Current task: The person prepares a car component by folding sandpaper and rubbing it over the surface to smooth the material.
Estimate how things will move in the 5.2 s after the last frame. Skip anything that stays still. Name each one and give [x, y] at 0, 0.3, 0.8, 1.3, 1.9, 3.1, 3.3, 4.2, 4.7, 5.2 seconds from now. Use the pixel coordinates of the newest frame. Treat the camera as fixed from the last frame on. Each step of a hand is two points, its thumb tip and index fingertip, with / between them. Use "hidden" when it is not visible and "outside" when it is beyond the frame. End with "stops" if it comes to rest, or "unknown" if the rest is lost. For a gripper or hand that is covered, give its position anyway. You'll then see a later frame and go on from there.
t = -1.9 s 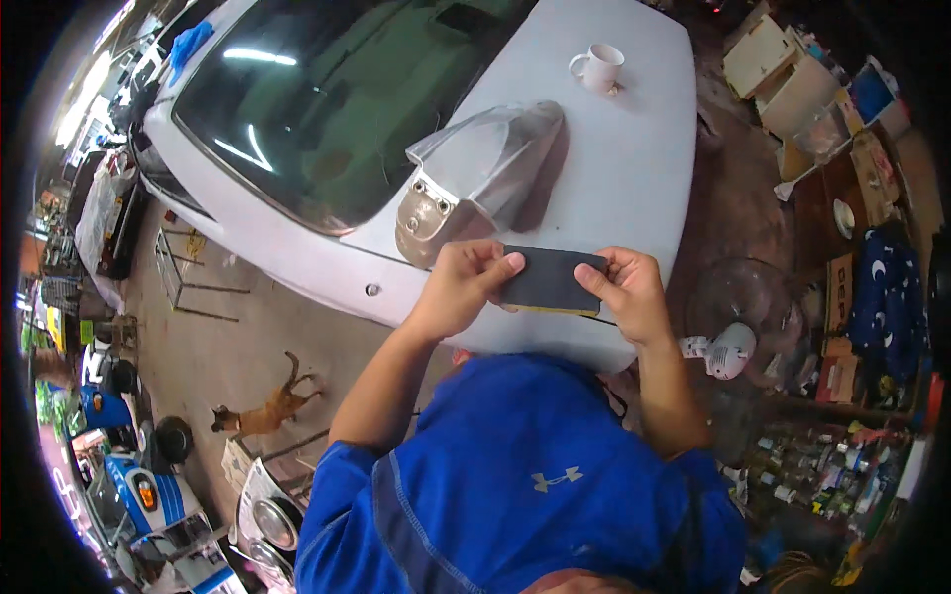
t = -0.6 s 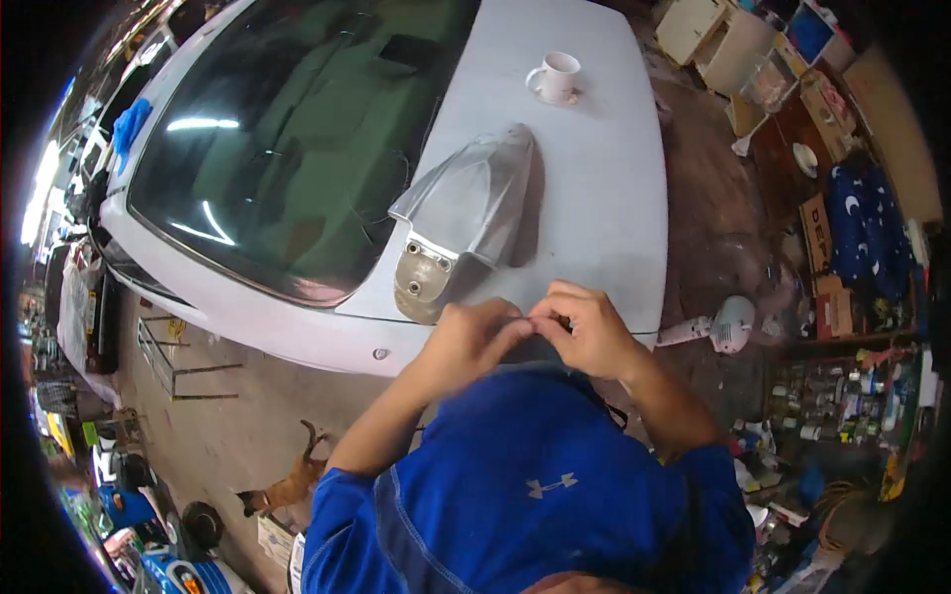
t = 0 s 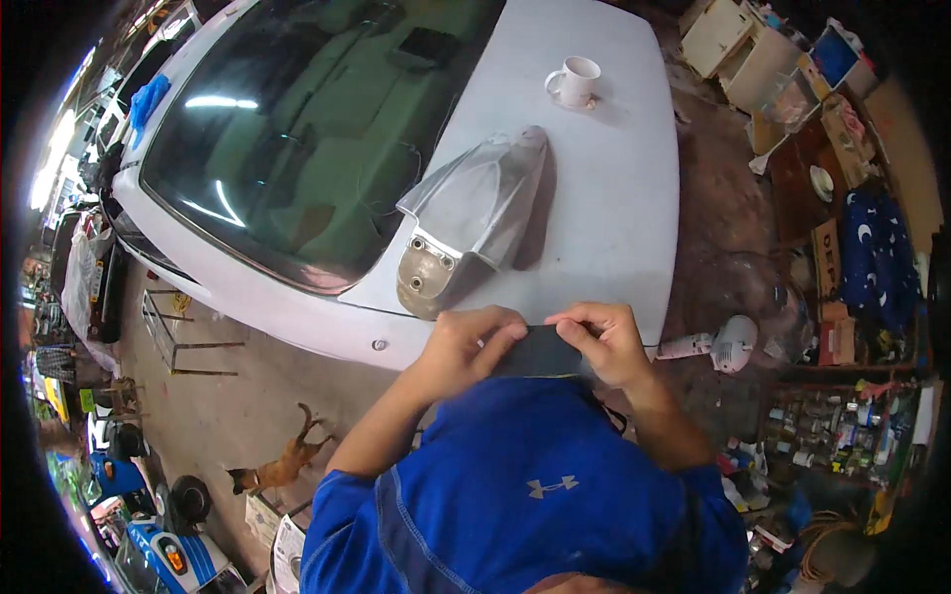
dark gray sandpaper: [541, 352] [540, 349] [547, 355] [558, 340] [469, 229] [495, 179] [491, 170] [513, 175] [516, 164] [497, 202]
left hand: [519, 334]/[518, 328] [509, 331]/[510, 330] [511, 343]/[512, 340] [521, 329]/[520, 325] [468, 290]/[421, 237] [483, 285]/[437, 237] [484, 282]/[441, 239] [488, 293]/[440, 239] stops
right hand: [556, 327]/[548, 325] [564, 324]/[552, 323] [571, 322]/[551, 328] [578, 324]/[554, 319] [486, 265]/[463, 233] [464, 246]/[474, 196] [460, 234]/[478, 186] [484, 247]/[504, 193] [481, 235]/[501, 185] [463, 251]/[479, 199]

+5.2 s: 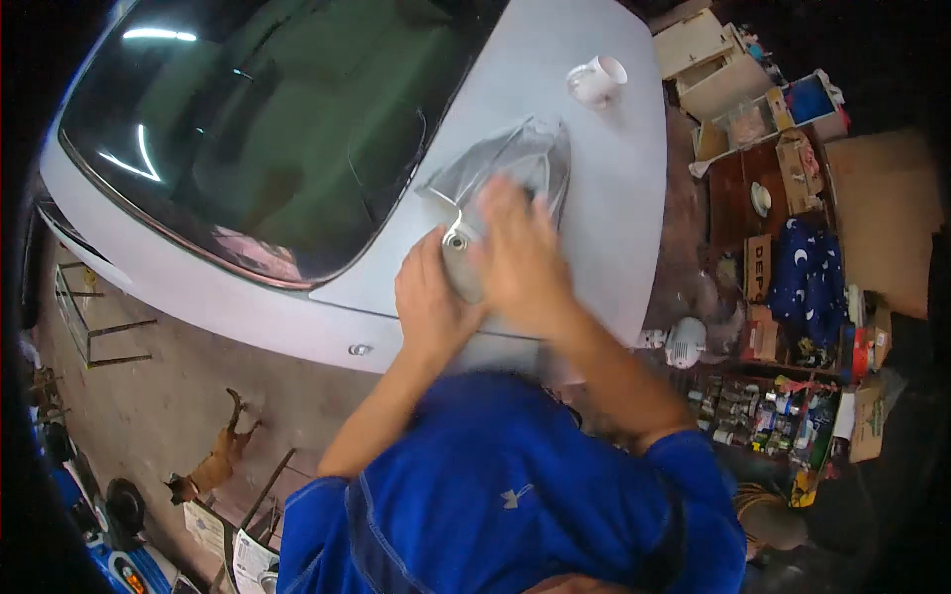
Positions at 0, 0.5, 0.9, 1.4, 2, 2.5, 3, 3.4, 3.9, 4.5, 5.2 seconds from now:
dark gray sandpaper: [523, 196] [540, 194] [555, 193] [535, 251] [516, 191] [539, 161] [542, 148] [600, 185] [576, 206] [539, 230] [538, 178]
silver-gray plastic fender: [493, 186] [494, 197] [495, 195] [493, 186] [496, 185] [490, 191] [491, 193] [501, 220] [501, 220] [501, 220] [483, 211]
left hand: [486, 290]/[441, 231] [486, 295]/[446, 222] [492, 284]/[499, 233] [490, 287]/[471, 216] [485, 294]/[439, 215] [486, 290]/[431, 213] [489, 281]/[433, 207] [506, 459]/[539, 437] [513, 568]/[546, 570] [589, 534]/[572, 527] [453, 305]/[430, 214]
right hand: [475, 246]/[500, 188] [560, 192]/[576, 154] [521, 243]/[537, 188] [506, 294]/[518, 235] [492, 247]/[509, 190] [477, 233]/[492, 184] [495, 200]/[515, 159] [615, 170]/[596, 151] [585, 224]/[587, 185] [517, 254]/[521, 205] [513, 237]/[530, 191]

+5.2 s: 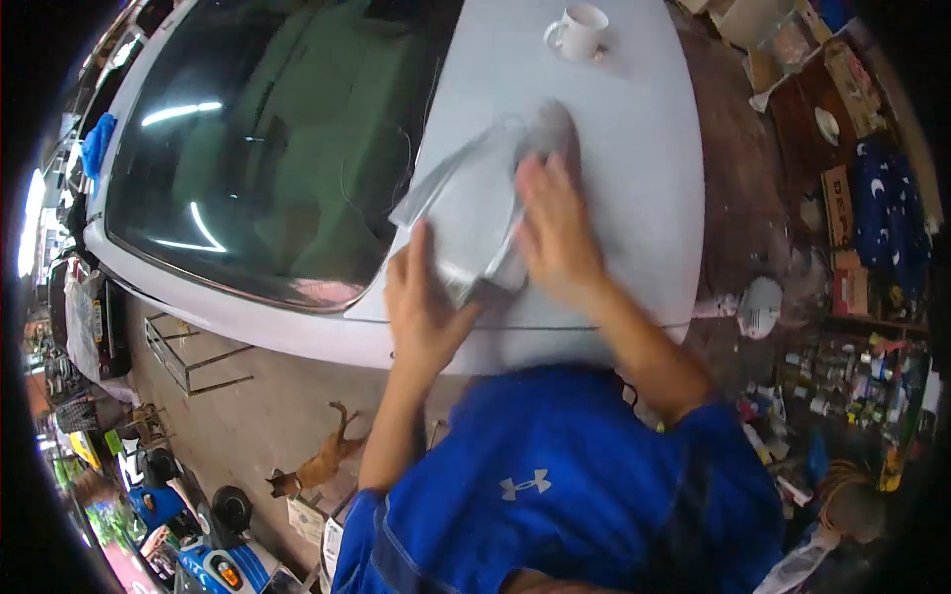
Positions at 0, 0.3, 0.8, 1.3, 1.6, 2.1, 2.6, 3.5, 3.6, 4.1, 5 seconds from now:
dark gray sandpaper: [532, 157] [559, 162] [494, 220] [558, 205] [424, 286] [254, 388] [192, 474] [144, 408] [144, 401] [158, 363] [180, 373]
silver-gray plastic fender: [475, 208] [475, 252] [471, 244] [467, 306] [403, 392] [293, 447] [211, 476] [163, 412] [164, 401] [172, 376] [184, 376]
left hand: [470, 303]/[420, 225] [433, 334]/[398, 251] [420, 322]/[385, 248] [460, 394]/[400, 349] [447, 461]/[376, 448] [367, 474]/[314, 488] [238, 451]/[212, 467] [170, 409]/[166, 417] [175, 408]/[175, 406] [173, 395]/[180, 379] [185, 371]/[198, 390]
right hand: [520, 225]/[528, 173] [534, 208]/[544, 165] [508, 251]/[514, 196] [551, 196]/[539, 148] [409, 289]/[387, 246] [248, 397]/[226, 371] [202, 472]/[186, 478] [151, 413]/[143, 411] [150, 405]/[143, 403] [158, 363]/[156, 362] [179, 368]/[179, 376]

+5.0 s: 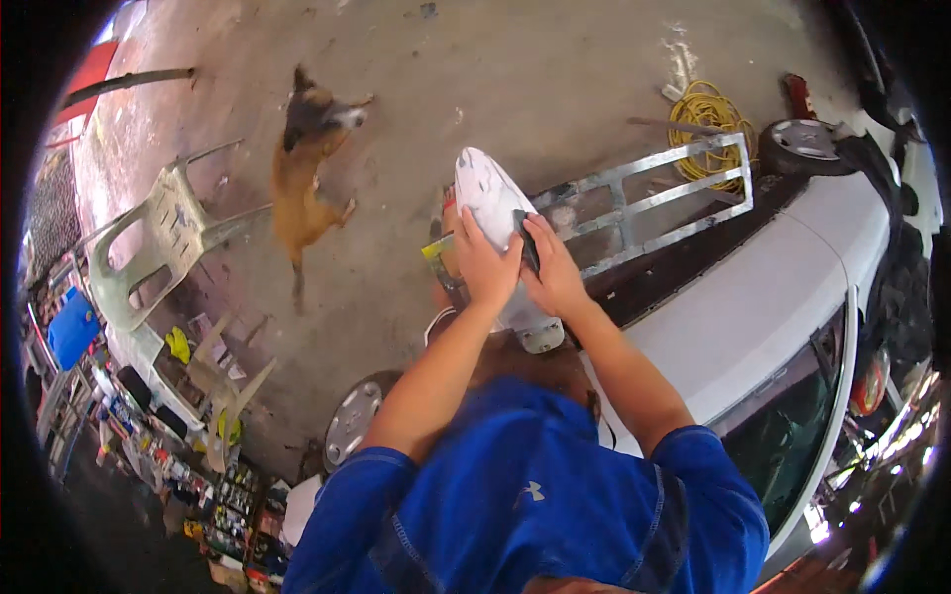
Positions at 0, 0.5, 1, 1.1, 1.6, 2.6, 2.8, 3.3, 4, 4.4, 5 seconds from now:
dark gray sandpaper: [525, 241] [514, 224] [504, 208] [502, 204] [514, 182] [523, 249] [514, 256] [508, 247] [499, 195] [492, 188] [484, 179]
silver-gray plastic fender: [502, 245] [523, 253] [523, 256] [511, 249] [515, 238] [501, 242] [501, 242] [501, 242] [505, 247] stops
left hand: [518, 238]/[462, 212] [558, 292]/[482, 241] [569, 296]/[486, 239] [567, 295]/[483, 240] [527, 254]/[464, 217] [500, 222]/[502, 222] [491, 227]/[499, 231] [488, 246]/[486, 237] [535, 264]/[485, 232] [555, 285]/[481, 231] [556, 290]/[480, 236]
right hand: [529, 256]/[531, 220] [474, 186]/[475, 159] [483, 206]/[481, 172] [501, 240]/[496, 201] [531, 170]/[518, 155] [540, 242]/[543, 222] [519, 263]/[513, 234] [535, 253]/[517, 234] [529, 206]/[509, 173] [495, 181]/[484, 157] [499, 208]/[483, 182]

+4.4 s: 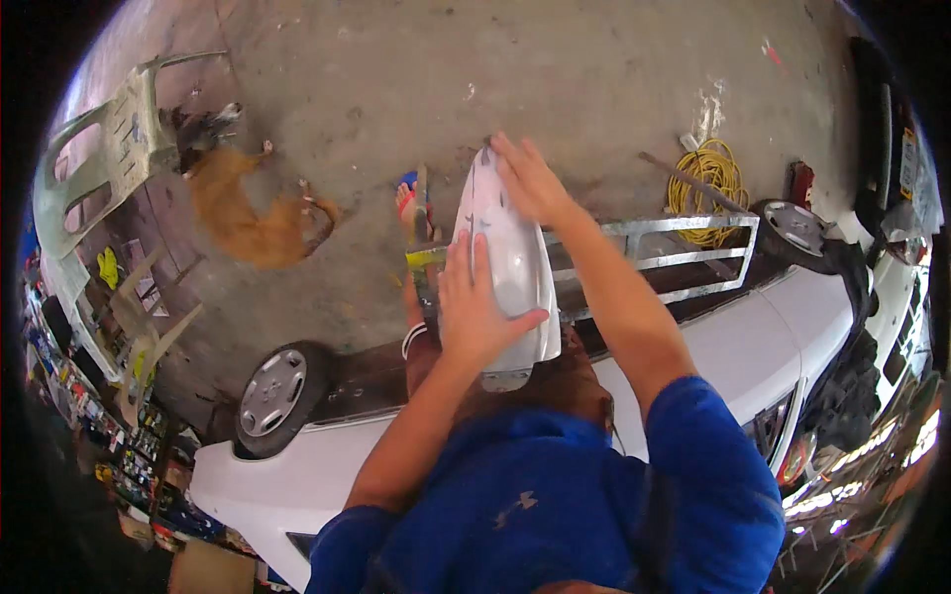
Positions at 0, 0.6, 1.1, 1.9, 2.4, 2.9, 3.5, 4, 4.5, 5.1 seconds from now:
dark gray sandpaper: [500, 196] [489, 180] [494, 185] [502, 194] [502, 200] [495, 161] [489, 153] [488, 197] [488, 154] [490, 217]
right hand: [499, 184]/[495, 153] [497, 217]/[487, 182] [483, 193]/[475, 158] [518, 229]/[506, 191] [512, 225]/[505, 187] [507, 209]/[498, 173] [498, 197]/[491, 170] [494, 216]/[487, 185] [496, 199]/[490, 168] [496, 238]/[493, 204]

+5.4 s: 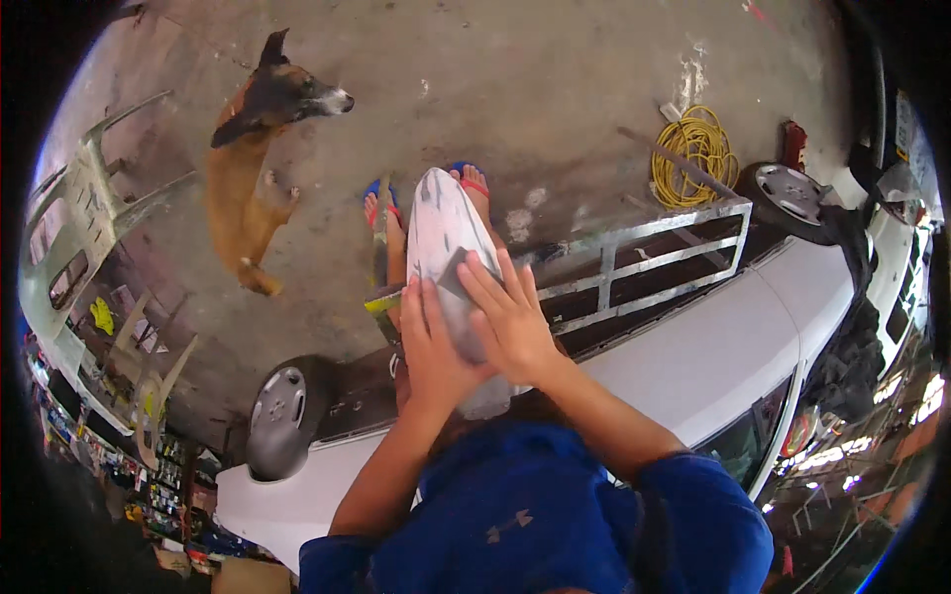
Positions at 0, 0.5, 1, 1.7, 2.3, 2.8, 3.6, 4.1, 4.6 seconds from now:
dark gray sandpaper: [456, 275] [434, 157] [447, 277] [449, 247] [433, 218] [433, 220] [492, 168] [450, 215] [424, 166]
left hand: [504, 355]/[424, 285] [516, 351]/[436, 278] [509, 344]/[434, 280] [515, 346]/[433, 277] [515, 352]/[432, 283] [514, 353]/[431, 284] [479, 275]/[474, 216] [478, 298]/[421, 233] [484, 312]/[415, 237]
right hand: [471, 291]/[459, 250] [450, 221]/[442, 184] [469, 295]/[449, 254] [474, 284]/[459, 246] [457, 266]/[441, 227] [454, 243]/[442, 207] [514, 166]/[485, 166] [468, 231]/[461, 197] [440, 204]/[428, 177]

